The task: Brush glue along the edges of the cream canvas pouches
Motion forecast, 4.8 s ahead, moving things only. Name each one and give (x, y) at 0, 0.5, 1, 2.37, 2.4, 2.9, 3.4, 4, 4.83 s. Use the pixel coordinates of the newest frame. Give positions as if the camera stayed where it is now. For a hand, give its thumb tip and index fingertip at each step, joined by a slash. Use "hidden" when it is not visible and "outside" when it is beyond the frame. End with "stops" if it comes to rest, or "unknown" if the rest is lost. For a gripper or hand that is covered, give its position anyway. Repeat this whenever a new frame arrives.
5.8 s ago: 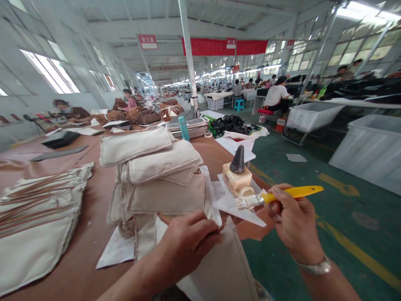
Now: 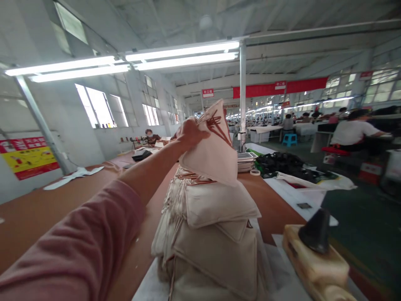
bunch of cream canvas pouches: (212, 149) (238, 251) outside outside stops
left hand: (208, 136)/(199, 128) (191, 220)/(183, 206) outside outside outside outside outside outside unknown

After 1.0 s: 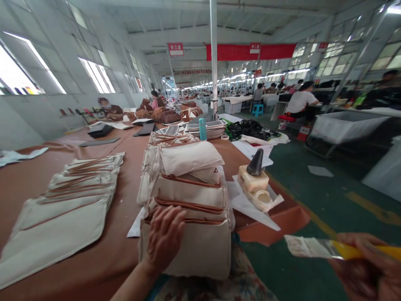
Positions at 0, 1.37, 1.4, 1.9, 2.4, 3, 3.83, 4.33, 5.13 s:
yellow-handled glue brush: (341, 250) (290, 227) (289, 226) (268, 233) (286, 233) (284, 259) (351, 214) (270, 193) (282, 210)
bunch of cream canvas pouches: (187, 226) (187, 212) stops
cream canvas pouch: (188, 249) (203, 263) (203, 263) (203, 265) (201, 266) (198, 267) (215, 254) (185, 239) (186, 248)
left hand: (181, 223)/(183, 211) (228, 249)/(235, 250) (228, 249)/(234, 251) (226, 248)/(232, 251) (237, 267)/(237, 265) (236, 268)/(230, 271) (178, 133)/(208, 194) (193, 208)/(192, 205) (194, 214)/(193, 217)

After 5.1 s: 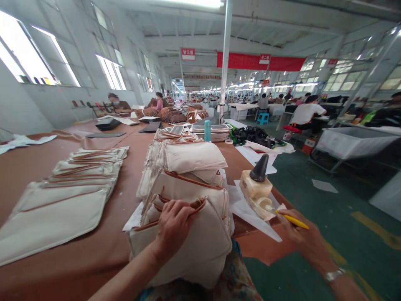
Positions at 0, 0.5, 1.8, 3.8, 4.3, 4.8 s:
yellow-handled glue brush: (287, 217) (284, 218) (248, 221) hidden hidden (311, 241)
cream canvas pouch: (185, 247) (180, 257) (185, 257) (197, 266) (31, 250) (55, 242)
cream canvas pouch: (189, 221) (189, 221) (189, 221) (189, 221) (189, 221) (176, 247)
left hand: (195, 212)/(194, 215) (186, 234)/(189, 236) (208, 235)/(217, 232) (191, 290)/(171, 273) (66, 201)/(65, 198) (216, 234)/(211, 226)
right hand: (280, 217)/(277, 212) (280, 218)/(277, 214) (242, 214)/(244, 217) unknown

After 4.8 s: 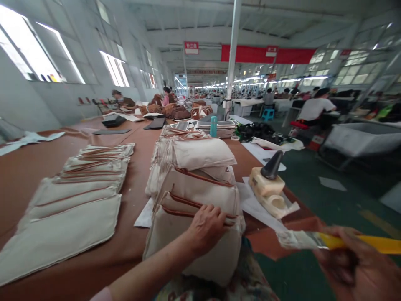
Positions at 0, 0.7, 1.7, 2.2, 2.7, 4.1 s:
yellow-handled glue brush: (338, 242) (300, 237) (311, 252) (309, 270) outside (301, 219)
cream canvas pouch: (191, 244) (219, 270) (227, 284) (226, 286) hidden (248, 281)
left hand: (229, 232)/(223, 223) (241, 250)/(243, 254) (261, 294)/(260, 299) (261, 297)/(252, 300) (278, 175)/(274, 235) (263, 246)/(259, 249)
right hand: (333, 229)/(337, 239) (298, 227)/(290, 232) (311, 236)/(306, 244) (305, 248)/(304, 263) outside (298, 208)/(294, 213)

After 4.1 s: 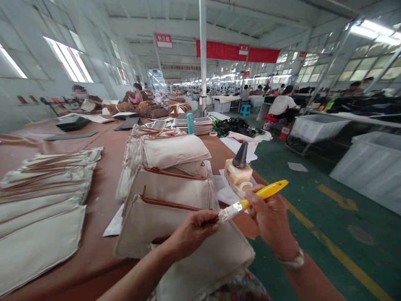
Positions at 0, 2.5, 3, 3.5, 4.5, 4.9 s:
yellow-handled glue brush: (252, 200) hidden hidden hidden (264, 182) (272, 187)
cream canvas pouch: (207, 263) outside (6, 233) (48, 210) stops
cream canvas pouch: (157, 227) (157, 227) (157, 227) (157, 227) (172, 235) (169, 234)
overlapping pile of cream pouches: (50, 182) (13, 215) (31, 190) (45, 176) stops
left hand: (223, 230)/(222, 233) (42, 287)/(17, 272) (38, 244)/(37, 225) (107, 206)/(111, 194) (195, 208)/(192, 212) (194, 211)/(194, 215)

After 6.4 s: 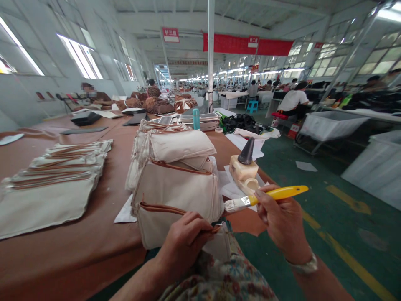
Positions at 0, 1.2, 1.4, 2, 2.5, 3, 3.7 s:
yellow-handled glue brush: (264, 197) hidden hidden (266, 203) (256, 194) (251, 196) (275, 210)
cream canvas pouch: (182, 232) (193, 246) (179, 226) (180, 220) (181, 223) (176, 229) (179, 228)
left hand: (210, 231)/(211, 234) (196, 157)/(191, 209) (188, 207)/(172, 225) (212, 203)/(213, 203) (212, 210)/(214, 211) (215, 227)/(215, 229) (210, 224)/(207, 215)

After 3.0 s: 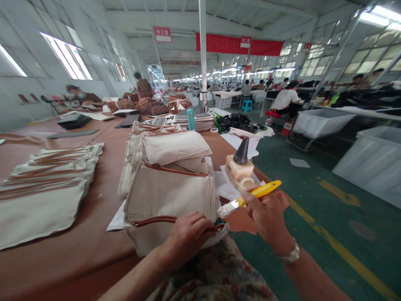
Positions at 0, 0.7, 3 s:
yellow-handled glue brush: (248, 197) (271, 210) (284, 217)
cream canvas pouch: (172, 234) (175, 234) (15, 222)
left hand: (212, 230)/(212, 232) (207, 227)/(204, 218) (201, 179)/(198, 179)
right hand: (245, 193)/(246, 197) (262, 202)/(264, 207) (279, 207)/(282, 215)

